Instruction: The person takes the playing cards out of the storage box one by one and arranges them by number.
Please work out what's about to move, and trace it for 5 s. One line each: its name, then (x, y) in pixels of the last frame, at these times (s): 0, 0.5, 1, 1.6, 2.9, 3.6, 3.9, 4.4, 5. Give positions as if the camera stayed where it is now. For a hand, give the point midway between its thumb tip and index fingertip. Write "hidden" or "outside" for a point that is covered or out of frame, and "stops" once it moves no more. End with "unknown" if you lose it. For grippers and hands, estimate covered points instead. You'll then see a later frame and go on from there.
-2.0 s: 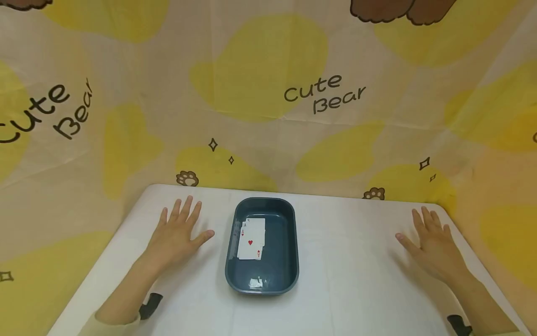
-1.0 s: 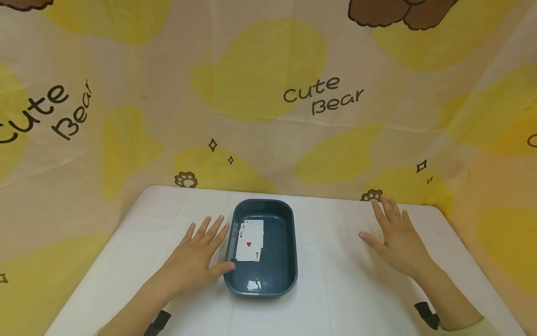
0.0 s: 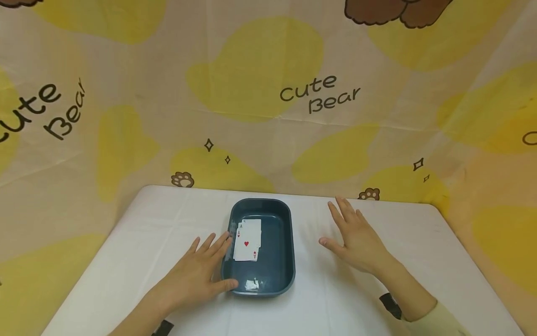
ace of hearts playing card: (246, 244) (246, 244) (246, 244) (246, 244) (246, 244) (246, 244) (246, 244) (248, 239) (253, 234)
right hand: (322, 222) (295, 225) (268, 227) (248, 226) (239, 243) (240, 246) (239, 246) (239, 242) (244, 236)

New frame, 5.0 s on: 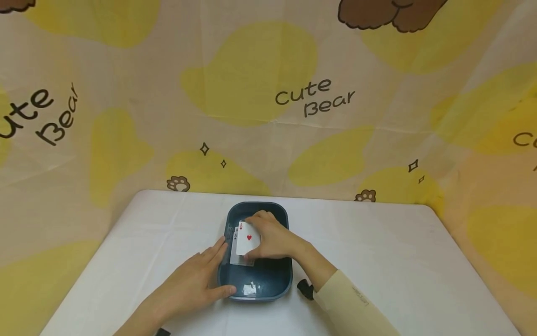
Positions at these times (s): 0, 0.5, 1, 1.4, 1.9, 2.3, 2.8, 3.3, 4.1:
ace of hearts playing card: (249, 238) (257, 231) (272, 225) (287, 221) (301, 218) (309, 218) (311, 224) stops
right hand: (241, 240) (249, 234) (265, 228) (279, 224) (295, 219) (303, 220) (305, 225) stops

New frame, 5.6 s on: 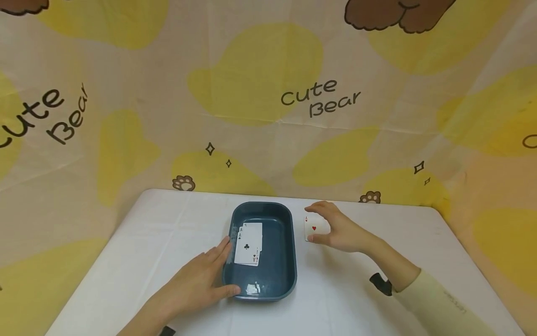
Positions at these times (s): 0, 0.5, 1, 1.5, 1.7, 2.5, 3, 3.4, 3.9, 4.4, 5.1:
right hand: (304, 223) (286, 226) (267, 230) (252, 233) (247, 234) (237, 241) (239, 247) (240, 249) (239, 250) (240, 248) (244, 242)

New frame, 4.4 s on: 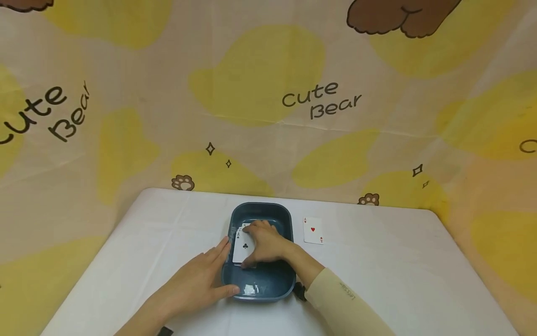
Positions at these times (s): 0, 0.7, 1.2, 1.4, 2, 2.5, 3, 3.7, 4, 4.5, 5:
ace of clubs playing card: (246, 245) (252, 239) (264, 232) (271, 228) (289, 224) (307, 221) (324, 220) (337, 225) (338, 227) (338, 232) (337, 232)
right hand: (239, 248) (243, 242) (257, 234) (263, 230) (282, 226) (301, 223) (317, 222) (331, 227) (332, 230) (332, 234) (331, 235)

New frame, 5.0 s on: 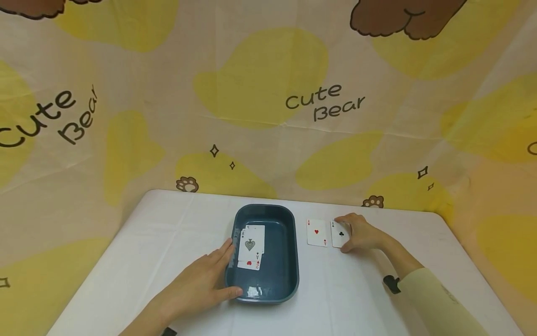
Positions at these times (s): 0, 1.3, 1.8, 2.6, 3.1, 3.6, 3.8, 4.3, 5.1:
right hand: (335, 237) (338, 222) (327, 223) (298, 229) (278, 233) (259, 241) (255, 242) (246, 239) (243, 242)

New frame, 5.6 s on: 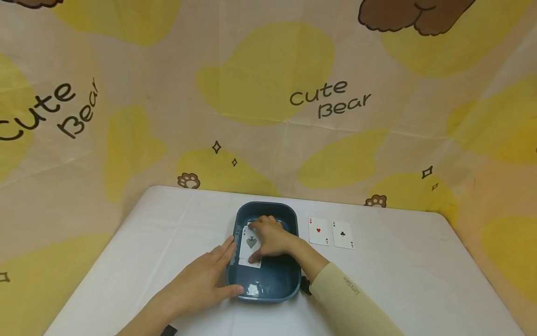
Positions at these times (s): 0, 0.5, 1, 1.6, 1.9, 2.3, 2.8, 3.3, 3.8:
ace of spades playing card: (252, 242) (253, 242) (253, 242) (251, 242) (253, 243) (253, 244) (254, 238) (263, 233) (277, 230)
right hand: (245, 244) (246, 244) (246, 245) (245, 244) (245, 245) (245, 246) (245, 239) (255, 234) (270, 231)

